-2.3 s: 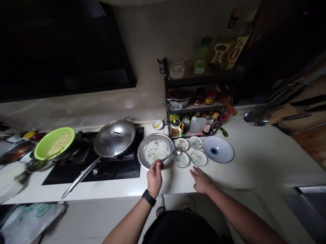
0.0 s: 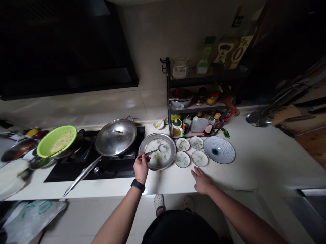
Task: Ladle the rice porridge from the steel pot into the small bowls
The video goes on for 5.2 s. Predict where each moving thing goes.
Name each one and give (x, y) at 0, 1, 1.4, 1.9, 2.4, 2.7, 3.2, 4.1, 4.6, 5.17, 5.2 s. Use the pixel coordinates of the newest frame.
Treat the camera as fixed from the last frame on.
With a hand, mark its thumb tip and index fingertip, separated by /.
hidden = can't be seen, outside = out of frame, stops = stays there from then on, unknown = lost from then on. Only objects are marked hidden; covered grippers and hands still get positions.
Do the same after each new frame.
metal spoon: (153, 152) (164, 152) (176, 160) (182, 167) (154, 153) (154, 158) (154, 157) (166, 153) (190, 156) (199, 160) (197, 160)
left hand: (144, 153)/(144, 154) (151, 152)/(152, 153) (171, 164)/(173, 161) (180, 183)/(185, 177) (148, 157)/(148, 156) (149, 160)/(150, 159) (143, 157)/(144, 158) (155, 152)/(155, 153) (184, 153)/(184, 154) (195, 175)/(199, 169) (194, 172)/(197, 167)

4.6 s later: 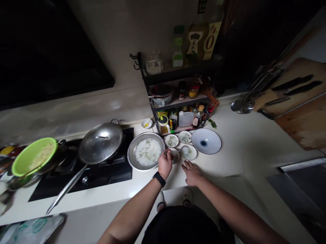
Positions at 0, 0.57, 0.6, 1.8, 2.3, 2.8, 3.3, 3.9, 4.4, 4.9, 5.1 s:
metal spoon: (176, 152) (185, 155) (183, 155) (145, 160) (142, 155) (141, 154) (152, 156) (165, 162) (143, 152) (139, 157) (141, 159)
left hand: (170, 150)/(171, 150) (182, 170)/(186, 164) (180, 168)/(183, 162) (134, 163)/(134, 163) (130, 158)/(131, 159) (129, 158)/(130, 158) (139, 157)/(141, 157) (162, 178)/(168, 171) (134, 159)/(137, 157) (133, 162)/(134, 161) (130, 163)/(132, 162)

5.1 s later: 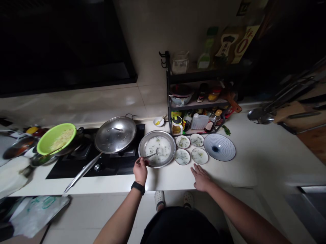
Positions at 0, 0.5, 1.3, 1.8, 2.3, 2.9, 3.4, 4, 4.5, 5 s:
metal spoon: (152, 155) (153, 152) (173, 150) (192, 153) (204, 163) (152, 148) (148, 144) (153, 147) stops
left hand: (142, 157)/(143, 157) (141, 154)/(142, 154) (163, 147)/(163, 149) (186, 152)/(187, 152) (199, 181)/(207, 175) (145, 151)/(145, 150) (146, 146)/(147, 145) (143, 149)/(144, 150) stops

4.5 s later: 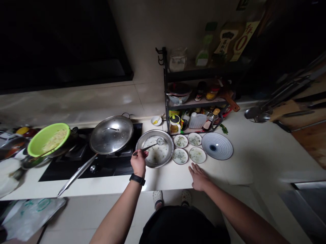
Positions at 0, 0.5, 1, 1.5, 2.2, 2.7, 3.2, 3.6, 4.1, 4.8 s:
metal spoon: (151, 146) (151, 147) (152, 147) (165, 153) (179, 162) (150, 148) (154, 154) (153, 150) (165, 140) (180, 143)
left hand: (140, 149)/(141, 149) (139, 150)/(140, 150) (140, 149)/(141, 149) (154, 153)/(154, 154) (174, 180)/(180, 174) (146, 151)/(146, 151) (144, 156)/(145, 156) (142, 152)/(142, 152) (154, 139)/(155, 140) (178, 157)/(182, 152)

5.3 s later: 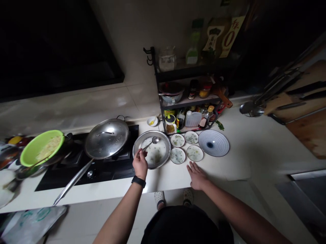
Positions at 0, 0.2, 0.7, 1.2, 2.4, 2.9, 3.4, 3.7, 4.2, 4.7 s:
metal spoon: (148, 146) (145, 152) (150, 155) (150, 152) (186, 153) (193, 153) (183, 150) (180, 147) (166, 148) (151, 151)
large blue-and-white patterned bowl: (214, 143) (214, 143) (214, 143) (214, 143) (214, 143) (214, 143) (220, 147) (224, 150) (192, 185) (172, 185)
left hand: (142, 150)/(143, 149) (140, 155)/(141, 155) (140, 157)/(142, 158) (139, 155)/(141, 155) (180, 155)/(181, 154) (188, 169)/(194, 164) (175, 155)/(176, 153) (167, 150)/(168, 148) (154, 149)/(155, 148) (140, 153)/(141, 152)

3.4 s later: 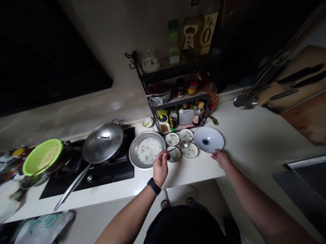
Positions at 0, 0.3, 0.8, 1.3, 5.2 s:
metal spoon: (174, 148) (170, 146) (157, 147) (144, 152) (144, 179)
large blue-and-white patterned bowl: (212, 142) (217, 145) (185, 182) (166, 184) (155, 182)
left hand: (165, 153)/(167, 152) (158, 149)/(159, 148) (145, 149)/(147, 148) (132, 154)/(135, 154) (136, 190)/(139, 185)

